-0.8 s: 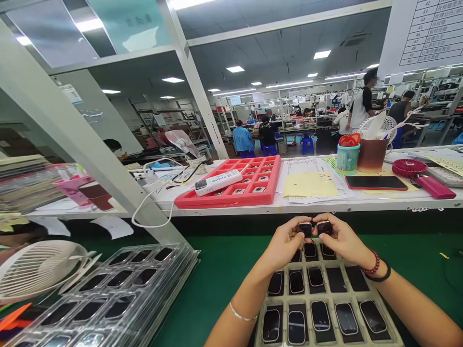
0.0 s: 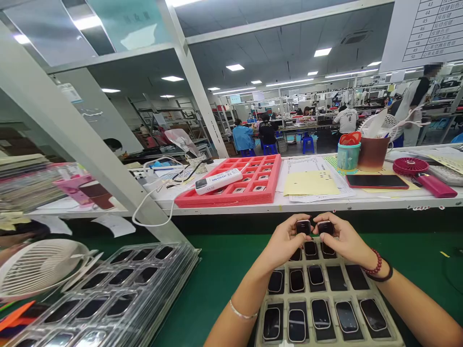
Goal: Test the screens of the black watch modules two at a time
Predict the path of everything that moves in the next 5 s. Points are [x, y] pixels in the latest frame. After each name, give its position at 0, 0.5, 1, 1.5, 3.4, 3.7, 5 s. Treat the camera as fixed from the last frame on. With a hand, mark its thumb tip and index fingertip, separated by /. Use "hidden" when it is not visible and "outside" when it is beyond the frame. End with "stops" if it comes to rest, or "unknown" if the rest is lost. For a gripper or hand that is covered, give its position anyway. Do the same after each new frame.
black watch module: [326, 227] [324, 228] [324, 231] [325, 230] [369, 309] [334, 224] hidden
left hand: [307, 236]/[310, 219] [307, 232]/[310, 219] [308, 231]/[310, 221] [306, 237]/[310, 217] [316, 233]/[309, 214] [313, 230]/[308, 220] unknown
right hand: [322, 235]/[314, 223] [323, 238]/[313, 224] [322, 238]/[312, 225] [322, 238]/[313, 224] [379, 315]/[339, 292] [335, 226]/[322, 214] unknown

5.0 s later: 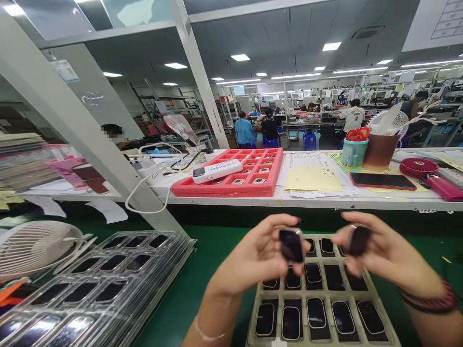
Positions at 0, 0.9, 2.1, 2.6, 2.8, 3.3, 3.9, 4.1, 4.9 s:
black watch module: hidden [302, 224] [304, 226] [305, 223] [306, 220] [304, 222] [342, 272] [338, 274] [336, 279]
black watch module: hidden [329, 230] [327, 227] [323, 225] [324, 221] [327, 221] [357, 270] [356, 273] [356, 275]
black watch module: [265, 319] [265, 319] [265, 319] [265, 319] [265, 319] [265, 319] [265, 319] [266, 321] [270, 330]

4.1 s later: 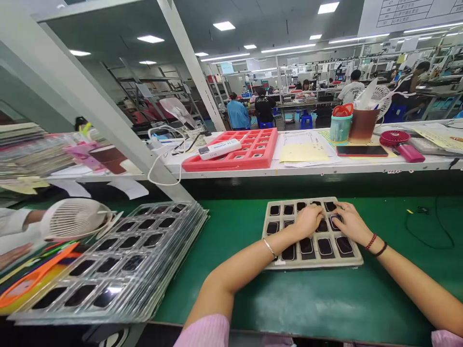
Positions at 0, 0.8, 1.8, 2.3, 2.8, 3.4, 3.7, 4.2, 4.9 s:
black watch module: [268, 253] [270, 256] [292, 184] [291, 185] [293, 187] stops
black watch module: [289, 253] [287, 254] [311, 181] [309, 184] [311, 186] stops
left hand: [321, 215]/[325, 216] [273, 259]/[276, 251] [290, 182]/[295, 172] [293, 189]/[296, 177] [297, 188]/[298, 180] [296, 190]/[299, 184] stops
right hand: [334, 220]/[331, 217] [288, 254]/[286, 251] [314, 181]/[306, 172] [310, 189]/[303, 177] [309, 185]/[304, 181] [307, 187]/[303, 183] stops

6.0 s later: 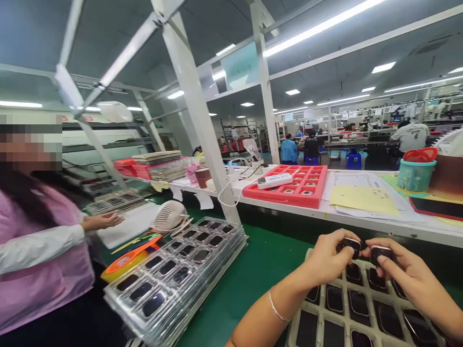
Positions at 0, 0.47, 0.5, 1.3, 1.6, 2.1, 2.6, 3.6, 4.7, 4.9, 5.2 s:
black watch module: [350, 247] [350, 244] [350, 243] [348, 238] [347, 241] [345, 235] [350, 238] [346, 240] [349, 244] stops
left hand: [352, 250]/[360, 243] [356, 244]/[360, 239] [355, 244]/[359, 237] [350, 242]/[356, 228] [357, 246]/[357, 234] [345, 251]/[353, 225] [352, 239]/[352, 219] [355, 253]/[355, 232] [352, 236]/[359, 234] [359, 247]/[356, 225] [354, 248]/[359, 231]

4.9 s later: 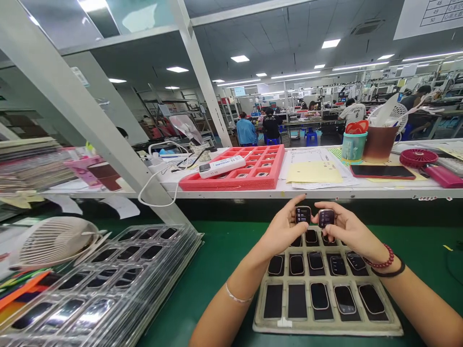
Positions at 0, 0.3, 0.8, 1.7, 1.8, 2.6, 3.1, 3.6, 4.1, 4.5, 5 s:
left hand: [311, 219]/[309, 199] [307, 221]/[311, 204] [309, 221]/[314, 212] [308, 222]/[314, 215] [308, 222]/[314, 216] [305, 223]/[310, 208] [305, 225]/[309, 204] [304, 223]/[310, 205] [305, 222]/[309, 202] [302, 224]/[308, 199] [308, 220]/[309, 203]

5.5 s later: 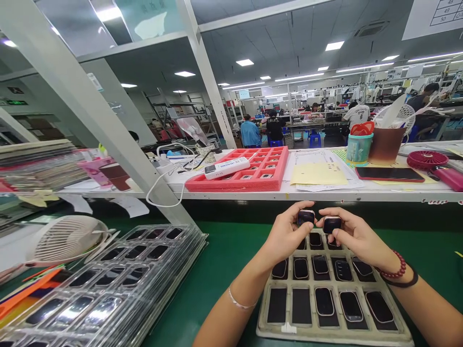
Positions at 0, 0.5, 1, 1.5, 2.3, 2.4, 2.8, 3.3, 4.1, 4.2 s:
black watch module: [332, 225] [333, 226] [342, 229] [341, 225] [335, 222] [337, 220] [339, 224] [338, 222] [337, 222] [334, 221]
left hand: [314, 223]/[314, 205] [317, 220]/[316, 217] [312, 213]/[317, 214] [312, 218]/[315, 208] [312, 227]/[315, 210] [311, 226]/[314, 209] [314, 231]/[318, 210] [312, 230]/[317, 204] stops
right hand: [331, 231]/[320, 214] [332, 225]/[321, 217] [334, 224]/[328, 226] [334, 225]/[328, 220] [335, 228]/[326, 214] [336, 227]/[326, 211] [333, 231]/[327, 217] [338, 233]/[328, 215] stops

